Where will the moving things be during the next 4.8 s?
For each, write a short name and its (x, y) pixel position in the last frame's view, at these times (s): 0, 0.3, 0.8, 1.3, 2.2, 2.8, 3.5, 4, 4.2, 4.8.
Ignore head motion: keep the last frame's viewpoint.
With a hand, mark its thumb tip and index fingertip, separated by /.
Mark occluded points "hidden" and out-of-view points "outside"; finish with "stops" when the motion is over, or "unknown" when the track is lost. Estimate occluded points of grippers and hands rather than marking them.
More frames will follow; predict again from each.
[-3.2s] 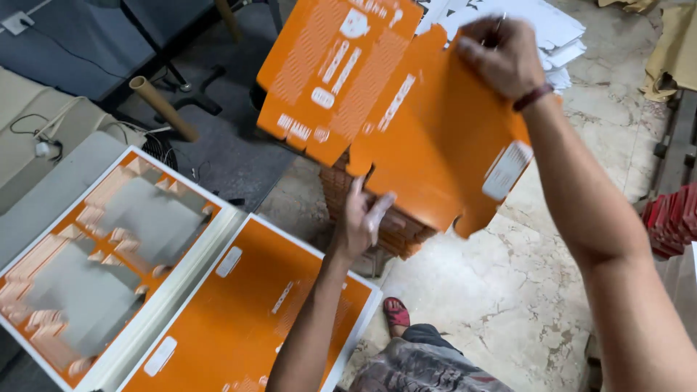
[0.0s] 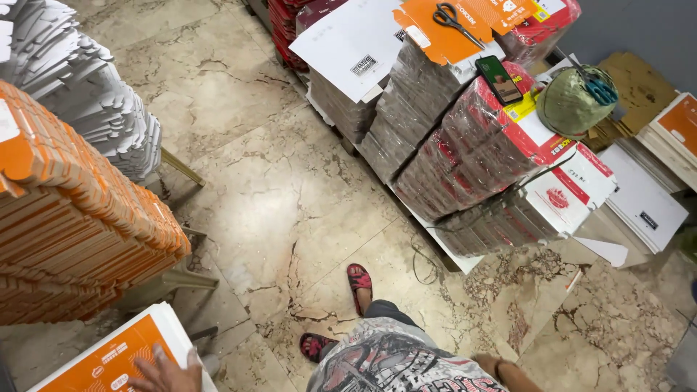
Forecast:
orange printed cardboard sheets: (114, 365) (114, 365) outside (52, 385) outside outside outside outside outside outside
left hand: (191, 352)/(156, 349) (165, 319)/(137, 310) (148, 316)/(148, 312) (152, 314)/(146, 307) (146, 325)/(132, 317) (165, 384)/(180, 379) outside outside outside outside
right hand: (466, 368)/(468, 373) (447, 364)/(444, 356) (415, 325)/(418, 316) (376, 244)/(379, 242) (157, 303)/(165, 307) (108, 372)/(129, 357) (76, 384)/(97, 366) (127, 360)/(142, 343) (112, 372)/(121, 355) (143, 351)/(154, 338)

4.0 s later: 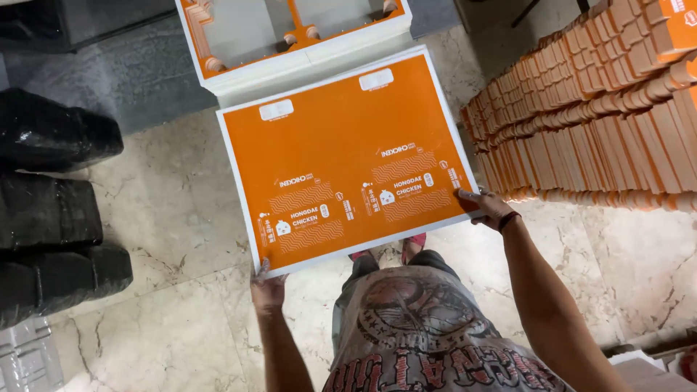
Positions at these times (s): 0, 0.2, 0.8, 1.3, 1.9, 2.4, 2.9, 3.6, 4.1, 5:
orange printed cardboard sheets: (346, 161) (342, 166) (339, 171) (370, 170) (393, 162) (396, 154) (397, 146) (412, 111) (373, 162) (350, 180)
left hand: (263, 261)/(261, 251) (261, 264)/(253, 243) (261, 269)/(247, 253) (344, 239)/(319, 221) (431, 223)/(446, 186) (460, 198)/(450, 150) (447, 161)/(427, 133) (449, 156)/(426, 119) (397, 196)/(419, 161) (375, 218)/(392, 189)
right hand: (458, 191)/(463, 196) (459, 187)/(465, 188) (470, 217)/(475, 223) (456, 233)/(451, 237) (439, 235)/(440, 250) (466, 210)/(481, 224) (471, 161)/(466, 185) (481, 137)/(469, 168) (493, 231)/(477, 240) (380, 259)/(371, 256)

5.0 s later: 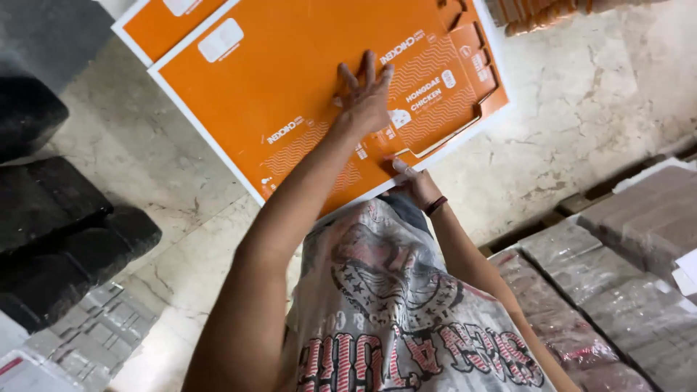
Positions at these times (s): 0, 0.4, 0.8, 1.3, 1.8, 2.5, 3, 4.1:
orange printed cardboard sheets: (327, 76) (332, 80) (318, 82) (317, 81) (323, 84) (305, 104) (319, 89) (304, 77)
left hand: (376, 113)/(389, 66) (346, 188)/(338, 122) (318, 143)/(328, 121) (354, 162)/(326, 108) (337, 166)/(318, 115) (287, 174)/(253, 135) (246, 195)/(269, 190) (177, 160)/(218, 188)
right hand: (394, 161)/(383, 160) (358, 185)/(365, 194) (355, 185)/(359, 196) (364, 174)/(358, 188) (353, 187)/(357, 204) (269, 228)/(280, 223) (279, 201)/(306, 212) (235, 153)/(264, 165)

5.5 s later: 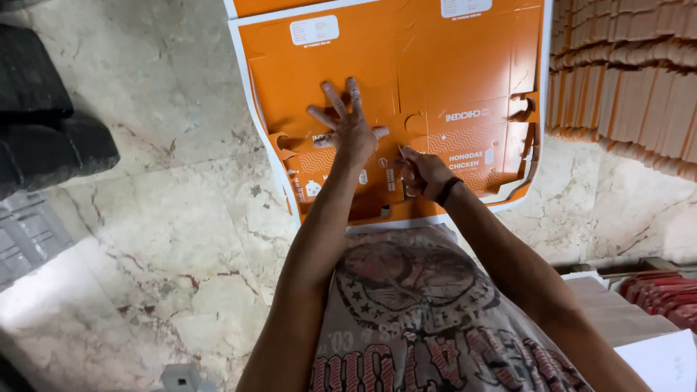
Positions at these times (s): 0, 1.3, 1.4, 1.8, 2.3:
orange printed cardboard sheets: (397, 114) (396, 118) (392, 117) (400, 118) (410, 121)
left hand: (385, 131)/(350, 83) (401, 137)/(397, 154) (397, 135)/(419, 149) (394, 127)/(413, 145) (397, 121)/(429, 137)
right hand: (404, 144)/(403, 163) (418, 131)/(432, 151) (414, 132)/(434, 150) (413, 126)/(435, 148) (422, 117)/(441, 146)

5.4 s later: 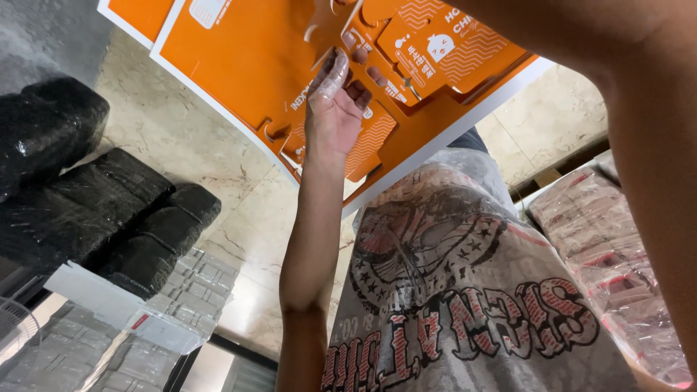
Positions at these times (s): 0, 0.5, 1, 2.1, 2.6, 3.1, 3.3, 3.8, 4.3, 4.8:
orange printed cardboard sheets: (343, 60) (343, 32) (353, 22) (420, 96) outside (323, 72) (325, 61) (342, 24) (346, 33) (331, 23)
left hand: (341, 57)/(349, 42) (301, 29)/(292, 7) unknown

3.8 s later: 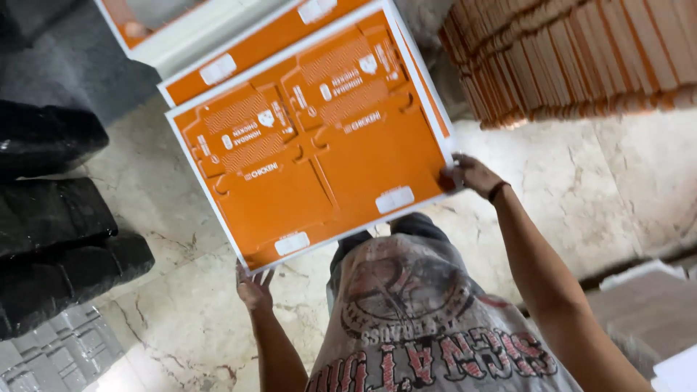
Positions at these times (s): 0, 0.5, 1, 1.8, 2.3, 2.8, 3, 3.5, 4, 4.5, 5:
orange printed cardboard sheets: (314, 142) (313, 145) (308, 139) (317, 129) (323, 130) (315, 125) (311, 129) (311, 127) (308, 127) (301, 127) (290, 126)
left hand: (238, 264)/(235, 258) (246, 235)/(232, 236) (246, 235)/(234, 231) (391, 181)/(378, 179) (413, 181)/(410, 150) (417, 154)/(402, 127) (427, 138)/(392, 108) (432, 135)/(395, 96) (423, 138)/(394, 97) (424, 152)/(405, 104) (412, 134)/(408, 104)
right hand: (446, 171)/(443, 159) (420, 189)/(426, 190) (427, 159)/(432, 159) (474, 119)/(449, 121) (462, 143)/(454, 150) (434, 149)/(441, 153) (431, 149)/(447, 156) (438, 161)/(449, 146) (438, 156)/(443, 146) (433, 156)/(444, 156) (395, 198)/(414, 203)

